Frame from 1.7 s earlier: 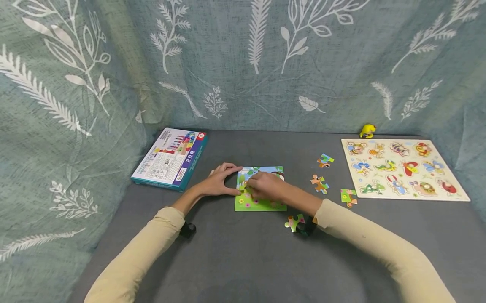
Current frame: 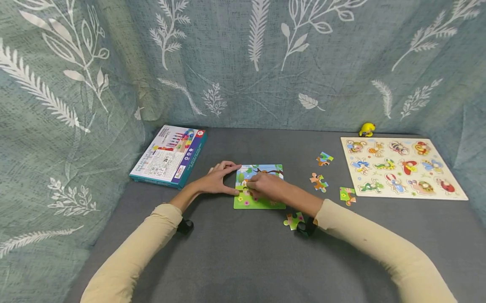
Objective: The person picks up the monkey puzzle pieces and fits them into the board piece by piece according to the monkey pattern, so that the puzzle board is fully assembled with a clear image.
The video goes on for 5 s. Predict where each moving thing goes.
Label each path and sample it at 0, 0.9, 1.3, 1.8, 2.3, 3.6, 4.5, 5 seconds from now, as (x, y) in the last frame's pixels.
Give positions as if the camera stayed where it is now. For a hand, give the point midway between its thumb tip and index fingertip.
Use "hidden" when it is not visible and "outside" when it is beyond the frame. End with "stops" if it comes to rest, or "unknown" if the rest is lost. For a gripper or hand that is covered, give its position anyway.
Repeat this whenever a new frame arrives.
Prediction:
right hand: (242, 190) (240, 189) (240, 192) (241, 193) (240, 194) (238, 189) (268, 183) (330, 202)

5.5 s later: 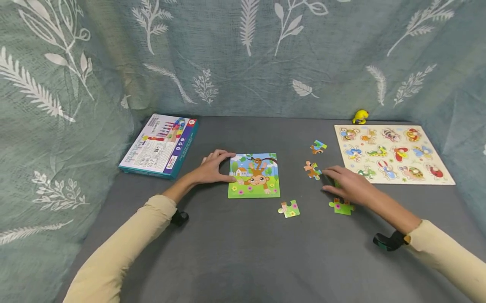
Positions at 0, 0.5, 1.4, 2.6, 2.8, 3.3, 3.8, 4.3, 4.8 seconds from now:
orange monkey face jigsaw piece: (313, 170) (311, 169) (311, 171) (277, 181) (263, 180) (257, 180) (253, 180) stops
right hand: (310, 180) (297, 171) (302, 174) (265, 172) (254, 170) (242, 171) (244, 179) stops

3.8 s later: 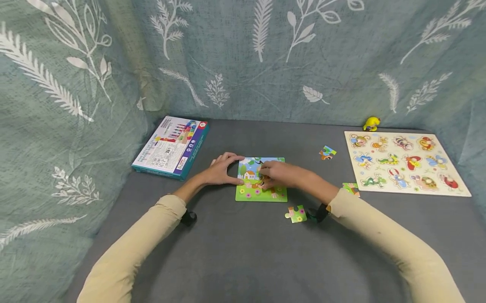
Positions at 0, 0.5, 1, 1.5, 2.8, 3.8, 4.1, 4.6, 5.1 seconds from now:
blue, green and orange jigsaw piece: (327, 152) (327, 152) (327, 152) (327, 152) (327, 152) (324, 155) (323, 158) (321, 160) (301, 167)
right hand: (252, 182) (249, 182) (250, 180) (258, 177) (356, 194) (309, 158) (309, 158) (307, 161) (289, 168)

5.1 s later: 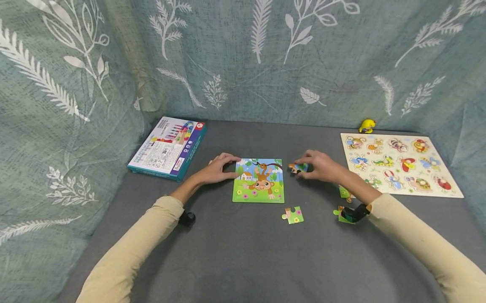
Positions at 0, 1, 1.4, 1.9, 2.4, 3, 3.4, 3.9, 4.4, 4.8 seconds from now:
blue, green and orange jigsaw piece: (298, 168) (269, 175) stops
left hand: (230, 167) (231, 167) (230, 167) (231, 166) (229, 176) (230, 178) unknown
right hand: (286, 169) (261, 179) (260, 180) (261, 181) (261, 184) (282, 196) (329, 209) (353, 214) (339, 214) (320, 213)

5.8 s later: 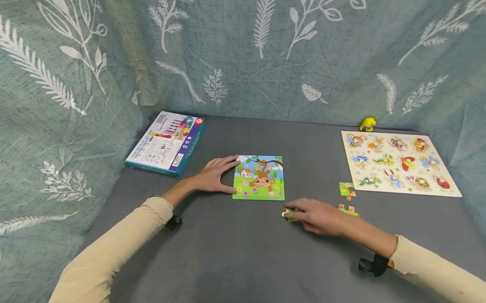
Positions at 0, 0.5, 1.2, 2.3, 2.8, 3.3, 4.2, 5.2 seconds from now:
green flowered corner jigsaw piece: (292, 215) (291, 216) (290, 218) (244, 182) (243, 183) (243, 184) (243, 185) (248, 187)
right hand: (281, 217) (281, 217) (280, 219) (235, 187) (236, 191) (236, 191) (236, 190) (282, 177)

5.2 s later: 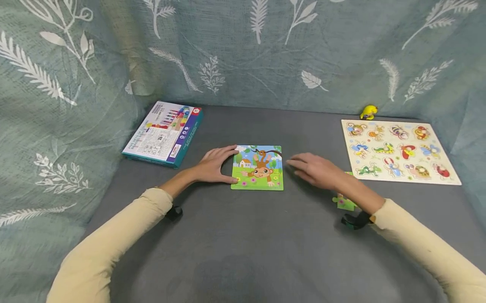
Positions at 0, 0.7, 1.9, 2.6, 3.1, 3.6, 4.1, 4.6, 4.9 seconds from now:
green jigsaw piece with orange edge: (345, 202) (345, 202) (274, 183) (255, 179) (255, 179) (255, 178) (255, 178) stops
right hand: (281, 168) (334, 197) (264, 183) (248, 179) (247, 180) (247, 181) (250, 179) (250, 179) (285, 170)

